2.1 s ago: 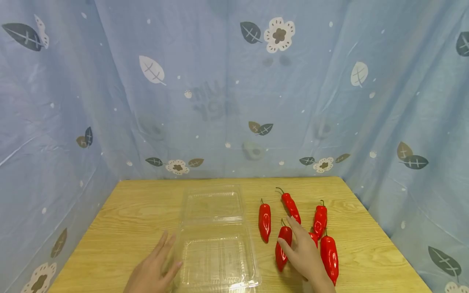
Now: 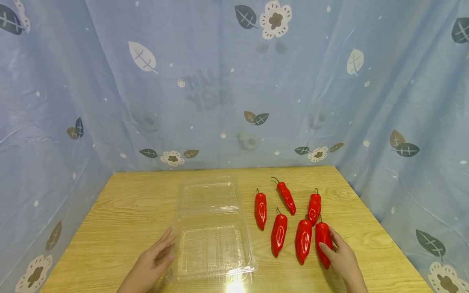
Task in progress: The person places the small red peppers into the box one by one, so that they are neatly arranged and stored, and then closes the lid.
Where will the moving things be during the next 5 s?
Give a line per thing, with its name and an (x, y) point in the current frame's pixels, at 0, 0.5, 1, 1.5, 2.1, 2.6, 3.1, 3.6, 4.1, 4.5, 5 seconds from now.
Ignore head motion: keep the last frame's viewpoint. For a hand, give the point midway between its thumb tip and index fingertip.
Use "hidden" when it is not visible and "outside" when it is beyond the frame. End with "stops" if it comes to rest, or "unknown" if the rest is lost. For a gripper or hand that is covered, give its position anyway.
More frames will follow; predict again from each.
red pepper: (323, 243) (322, 242) (324, 242) (327, 242) (327, 237) (318, 233) (305, 227) (293, 222) (279, 221) (264, 221) (247, 227)
right hand: (326, 235) (328, 237) (329, 238) (334, 238) (334, 234) (323, 230) (309, 224) (297, 220) (282, 219) (269, 221) (250, 225)

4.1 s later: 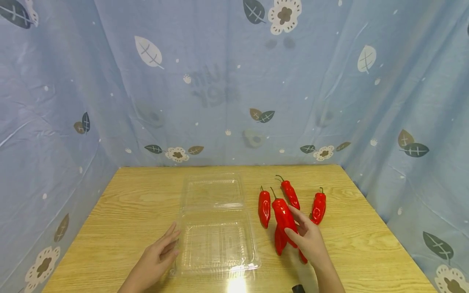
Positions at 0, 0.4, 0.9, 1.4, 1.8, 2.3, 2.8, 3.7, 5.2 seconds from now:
red pepper: (285, 221) (270, 221) (253, 226) (238, 228) (233, 228) (223, 236) (220, 245) (217, 254) (216, 256)
right hand: (287, 218) (273, 219) (254, 223) (239, 227) (233, 227) (223, 235) (219, 246) (217, 255) (213, 240)

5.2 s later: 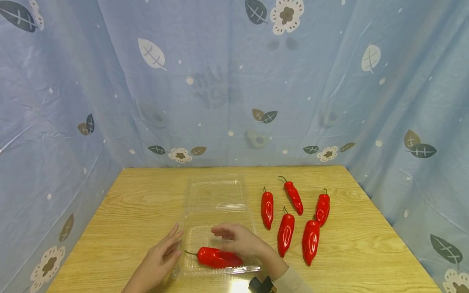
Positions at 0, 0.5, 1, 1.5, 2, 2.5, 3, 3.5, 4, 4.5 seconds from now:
right hand: (215, 241) (223, 222) (245, 211) (274, 208) (301, 212) (315, 218) (319, 225) (317, 229) stops

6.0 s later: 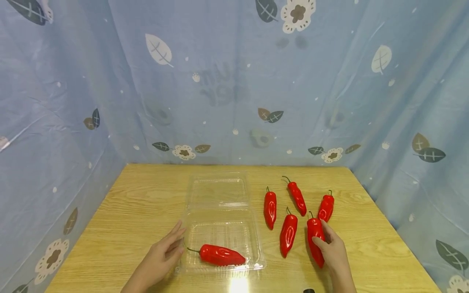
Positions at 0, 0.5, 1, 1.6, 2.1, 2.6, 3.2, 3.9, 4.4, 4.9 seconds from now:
red pepper: (317, 241) (314, 239) (307, 236) (293, 227) (272, 222) (259, 225) (240, 225) (228, 231) (226, 236) (226, 241)
right hand: (320, 230) (319, 228) (307, 224) (291, 217) (270, 214) (255, 218) (235, 220) (222, 228) (221, 235) (219, 240)

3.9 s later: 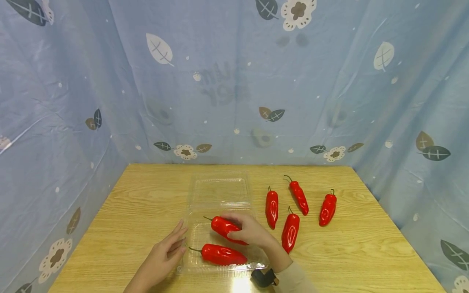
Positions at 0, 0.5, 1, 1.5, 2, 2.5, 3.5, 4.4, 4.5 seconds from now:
red pepper: (229, 230) (227, 236) (228, 241) stops
right hand: (224, 228) (222, 235) (221, 240) (219, 241) (219, 242) (219, 239) (223, 220) (255, 207) (261, 205)

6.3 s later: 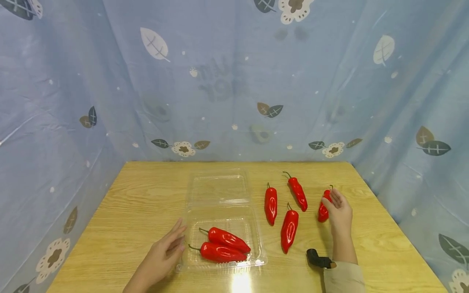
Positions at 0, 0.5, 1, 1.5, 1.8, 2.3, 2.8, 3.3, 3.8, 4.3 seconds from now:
red pepper: (325, 205) (326, 205) (327, 205) (327, 205) (326, 206) (327, 207) (327, 207) (327, 205) (322, 201) (306, 198)
right hand: (332, 193) (334, 199) (332, 202) (331, 203) (331, 202) (331, 204) (331, 204) (331, 202) (326, 197) (308, 194)

